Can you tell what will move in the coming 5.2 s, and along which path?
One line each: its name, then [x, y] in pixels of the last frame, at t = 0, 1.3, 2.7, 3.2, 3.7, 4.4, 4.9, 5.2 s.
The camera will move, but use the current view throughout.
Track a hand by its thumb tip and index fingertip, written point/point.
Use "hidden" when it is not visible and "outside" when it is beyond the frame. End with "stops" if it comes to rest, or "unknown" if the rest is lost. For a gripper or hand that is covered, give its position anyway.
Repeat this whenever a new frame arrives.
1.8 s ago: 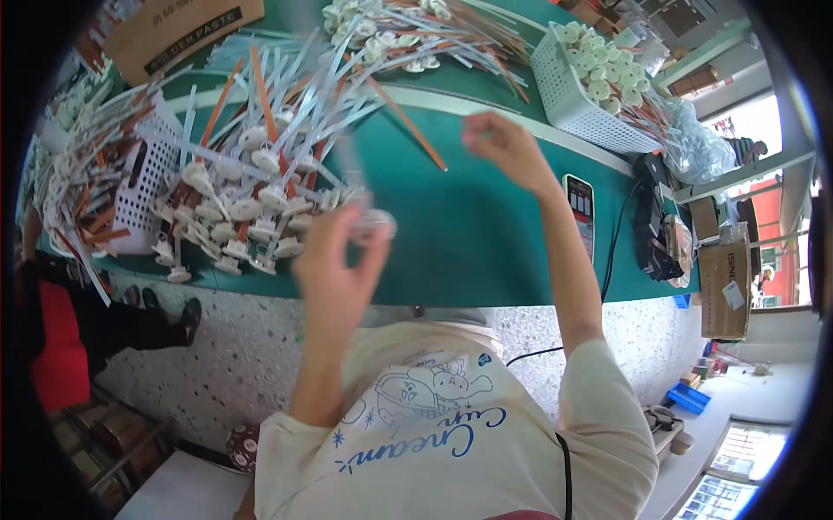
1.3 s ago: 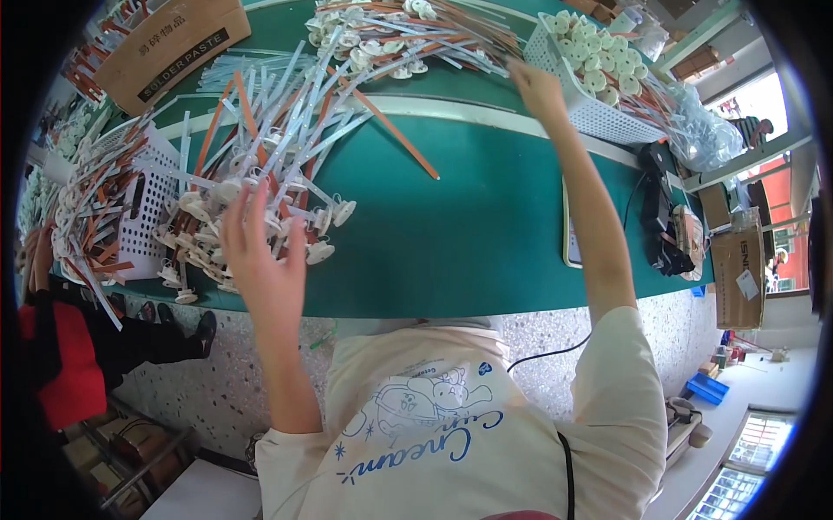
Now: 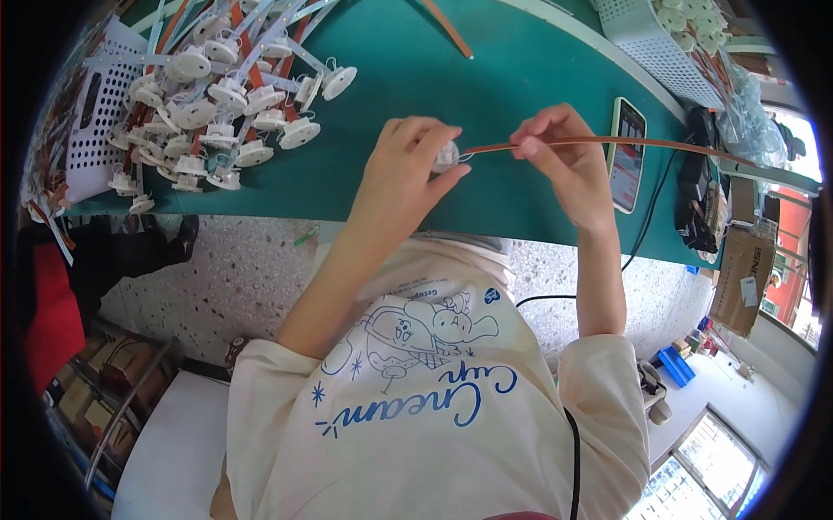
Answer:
LED strip with white round base: [581, 140] [596, 189] [596, 126] [602, 139] [608, 136] [616, 134] [600, 178] [589, 181]
left hand: [454, 175]/[456, 126] [461, 180]/[461, 152] [457, 172]/[466, 134] [458, 174]/[466, 134] [461, 173]/[464, 136] [469, 176]/[470, 123] [455, 176]/[448, 116] [433, 174]/[432, 130]
right hand: [525, 131]/[522, 128] [522, 167]/[510, 150] [492, 151]/[492, 140] [493, 156]/[494, 145] [495, 154]/[496, 146] [497, 154]/[498, 143] [496, 164]/[502, 149] [492, 150]/[504, 143]

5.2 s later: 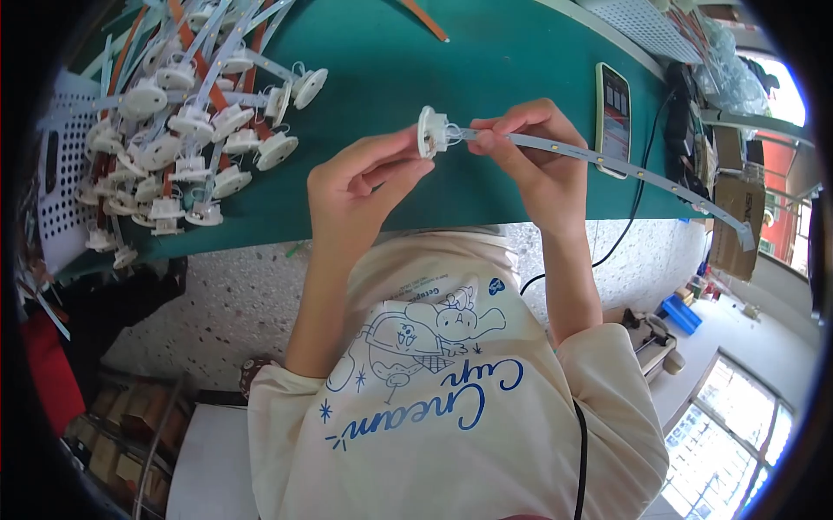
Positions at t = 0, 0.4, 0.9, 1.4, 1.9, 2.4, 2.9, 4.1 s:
LED strip with white round base: [586, 155] [567, 157] [186, 17] [349, 33] stops
LED strip with white round base: [413, 8] [413, 8] [413, 8] outside outside [651, 144] [609, 183] [625, 181]
left hand: [425, 170]/[417, 124] [422, 176]/[409, 118] [164, 188]/[110, 179] [234, 193]/[200, 178] [299, 161]/[296, 140] [488, 169]/[492, 107] [486, 187]/[518, 160] [491, 176]/[507, 147]
right hand: [485, 137]/[497, 128] [470, 147]/[482, 136] [453, 50]/[455, 22] [426, 8]/outside outside [785, 147]/[778, 120] [602, 169]/[617, 135] [561, 164]/[555, 155]

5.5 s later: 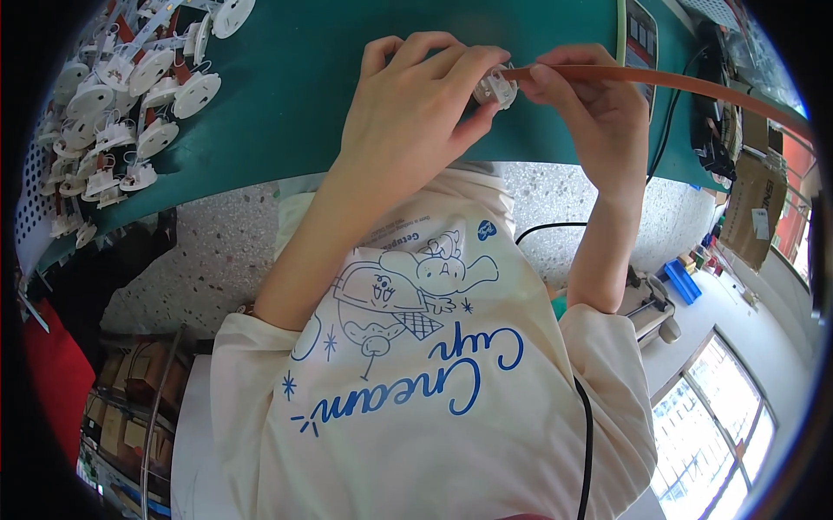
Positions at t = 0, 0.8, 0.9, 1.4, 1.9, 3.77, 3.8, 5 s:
LED strip with white round base: [651, 77] [652, 95] [651, 89] [675, 106] [685, 91] [684, 96] [685, 96] [638, 99]
left hand: [486, 104]/[507, 60] [516, 113]/[516, 78] [514, 109]/[516, 73] [517, 109]/[522, 73] [486, 99]/[496, 59] [501, 90]/[504, 51] [500, 88]/[502, 48] [445, 78]/[441, 24]
right hand: [537, 73]/[541, 62] [559, 90]/[562, 83] [552, 85]/[554, 83] [556, 88]/[559, 93] [531, 78]/[535, 75] [537, 81]/[540, 70] [536, 83]/[539, 72] [514, 56]/[512, 40]

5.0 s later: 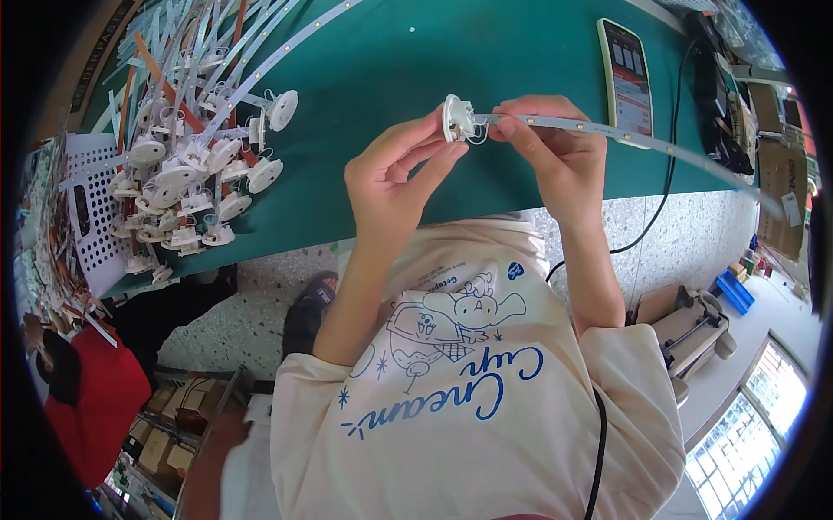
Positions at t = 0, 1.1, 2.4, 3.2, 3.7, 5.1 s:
LED strip with white round base: [618, 135] [191, 75] hidden hidden hidden hidden
LED strip with white round base: hidden hidden [418, 67] [607, 104] [616, 128] [620, 137]
left hand: [457, 153]/[444, 110] [173, 197]/[155, 178] [466, 195]/[474, 164] [472, 170]/[462, 125] [479, 177]/[466, 144] [488, 172]/[464, 139]
right hand: [507, 125]/[503, 110] outside [458, 154]/[448, 127] [543, 118]/[519, 110] [530, 129]/[527, 121] [507, 142]/[511, 133]

